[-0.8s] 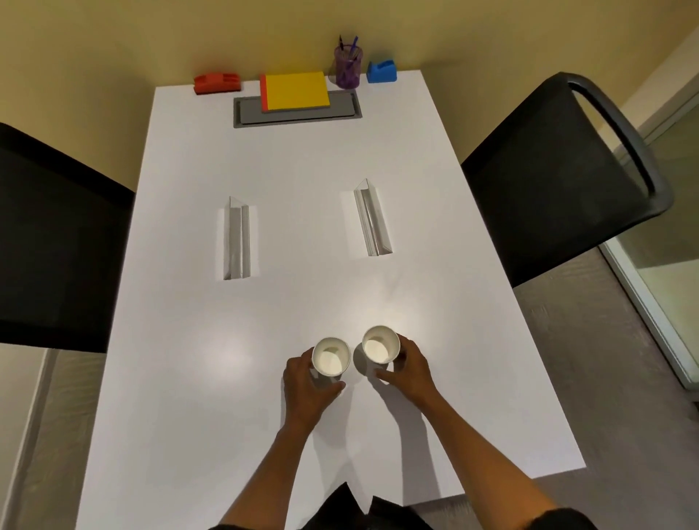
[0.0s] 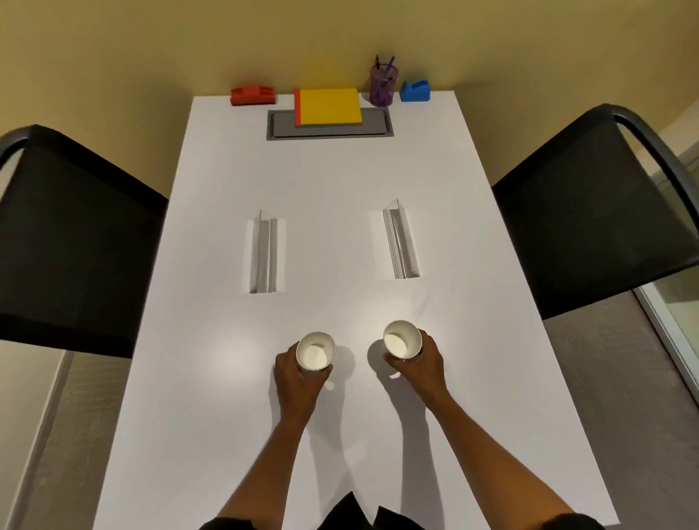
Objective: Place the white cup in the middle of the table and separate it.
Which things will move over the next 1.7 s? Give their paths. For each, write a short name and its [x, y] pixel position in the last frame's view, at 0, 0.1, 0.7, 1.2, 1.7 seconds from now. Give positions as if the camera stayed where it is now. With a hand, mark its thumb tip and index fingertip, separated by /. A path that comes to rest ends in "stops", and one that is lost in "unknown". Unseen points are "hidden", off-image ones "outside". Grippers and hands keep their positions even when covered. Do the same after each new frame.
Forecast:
white paper cup: [316, 353] [301, 343] [264, 318] [257, 317] [253, 318]
white paper cup: [402, 341] [401, 329] [417, 299] stops
left hand: [332, 368]/[308, 346] [319, 358]/[295, 338] [283, 329]/[262, 317] [276, 323]/[255, 317] [276, 326]/[251, 318]
right hand: [383, 357]/[405, 336] [383, 345]/[405, 324] [398, 307]/[419, 296] stops

